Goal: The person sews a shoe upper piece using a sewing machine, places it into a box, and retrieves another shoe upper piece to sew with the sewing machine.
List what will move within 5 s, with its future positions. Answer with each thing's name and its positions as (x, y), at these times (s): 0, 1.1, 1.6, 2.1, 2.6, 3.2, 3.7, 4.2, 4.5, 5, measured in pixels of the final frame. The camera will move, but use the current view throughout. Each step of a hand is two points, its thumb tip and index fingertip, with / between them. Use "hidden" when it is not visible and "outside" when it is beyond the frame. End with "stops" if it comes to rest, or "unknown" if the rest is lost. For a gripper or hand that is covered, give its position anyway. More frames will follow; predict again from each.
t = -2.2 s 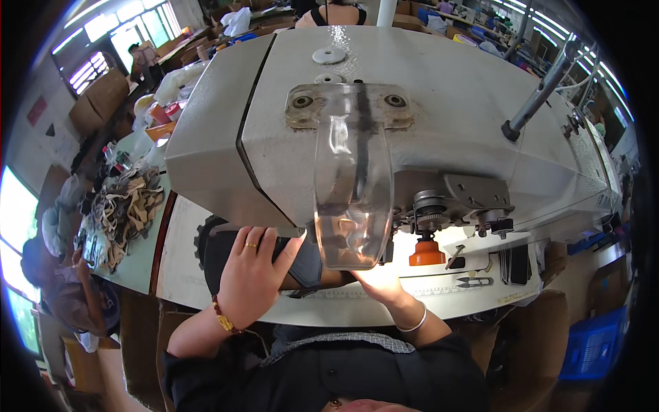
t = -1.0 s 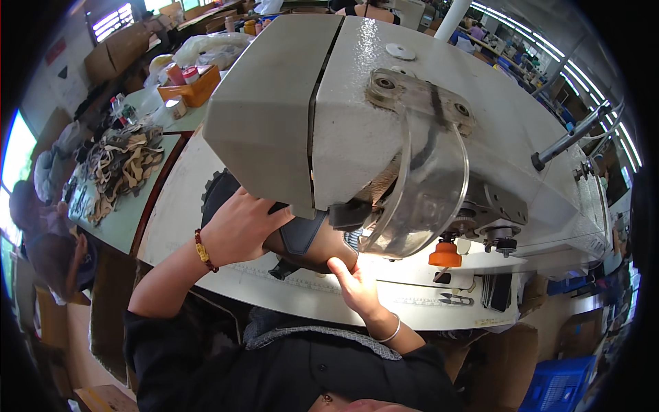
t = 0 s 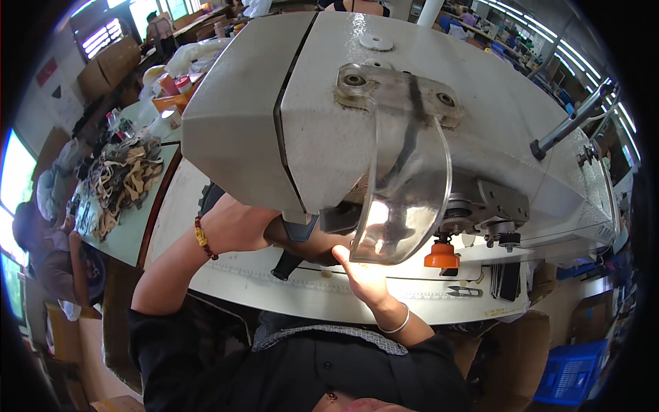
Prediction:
brown and black boot upper: (293, 229) (308, 227) (313, 228) (299, 219) (308, 218) (299, 218) (274, 218) (268, 221) (267, 218) (266, 231)
left hand: (273, 232)/(290, 202) (302, 180)/(317, 151) (300, 216)/(299, 192) (317, 236)/(322, 224) (323, 224)/(324, 216) (320, 225)/(324, 218) (329, 236)/(326, 229) (329, 245)/(328, 221) (322, 236)/(328, 224) (328, 237)/(330, 230)
right hand: (332, 251)/(337, 255) (331, 253)/(334, 257) (363, 229)/(366, 229) (361, 232)/(363, 224) (370, 232)/(368, 225) (359, 237)/(364, 215) (358, 229)/(355, 223) (341, 263)/(344, 248) (299, 264)/(302, 264) (311, 271)/(307, 271)

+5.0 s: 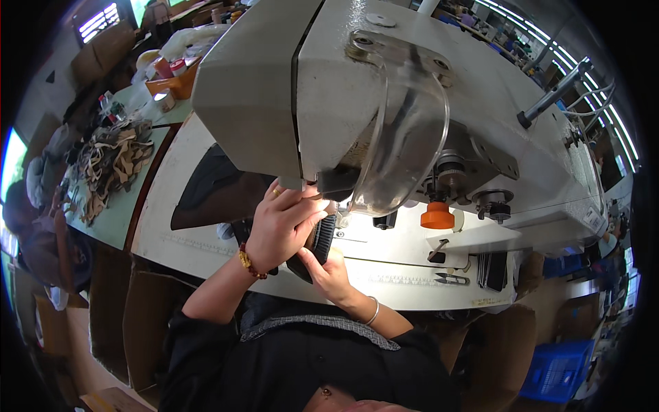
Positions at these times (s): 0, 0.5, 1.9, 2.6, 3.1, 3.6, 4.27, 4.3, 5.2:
brown and black boot upper: (255, 209) (258, 205) (257, 217) (297, 251) (300, 251) (300, 255) (301, 249) stops
left hand: (317, 216)/(320, 208) (320, 203)/(320, 197) (321, 200)/(317, 194) (319, 202)/(312, 166) (318, 188)/(326, 177) (317, 188)/(321, 179) (317, 183)/(323, 173) (317, 184)/(323, 174) (321, 183)/(330, 174)
right hand: (299, 251)/(295, 251) (298, 239)/(301, 245) (316, 236)/(307, 225) (356, 219)/(352, 210) (354, 218)/(359, 186) (360, 218)/(358, 197) (364, 208)/(364, 200) (365, 208)/(365, 201) (366, 207)/(368, 206)

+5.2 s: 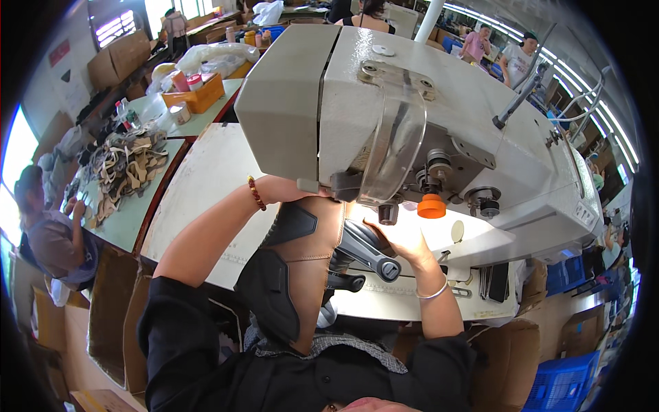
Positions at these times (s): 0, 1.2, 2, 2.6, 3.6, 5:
brown and black boot upper: (307, 256) (277, 218) (275, 215) (273, 214) (279, 223) (275, 217)
left hand: (330, 194)/(338, 187) (331, 224)/(328, 216) (331, 226)/(329, 216) (326, 222)/(327, 217) (328, 227)/(337, 214) (329, 224)/(329, 217)
right hand: (372, 218)/(373, 218) (312, 267)/(313, 263) (311, 270)/(313, 269) (311, 270)/(311, 267) (325, 246)/(318, 240) (318, 270)/(317, 260)

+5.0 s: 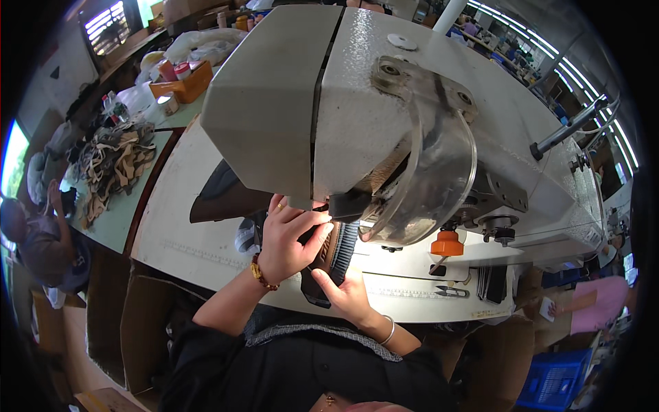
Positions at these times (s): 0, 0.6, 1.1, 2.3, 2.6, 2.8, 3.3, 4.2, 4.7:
left hand: (325, 228)/(325, 222) (327, 225)/(324, 217) (324, 229)/(321, 216) (325, 240)/(321, 208) (322, 237)/(321, 202) (322, 233)/(318, 183) (320, 234)/(324, 201) (316, 240)/(322, 229) (315, 234)/(324, 214)
right hand: (314, 275)/(312, 265) (314, 280)/(312, 266) (314, 281)/(312, 266) (320, 269)/(313, 248) (322, 263)/(315, 244) (322, 261)/(317, 242) (326, 256)/(323, 239) (353, 246)/(346, 248) (355, 236)/(348, 227)

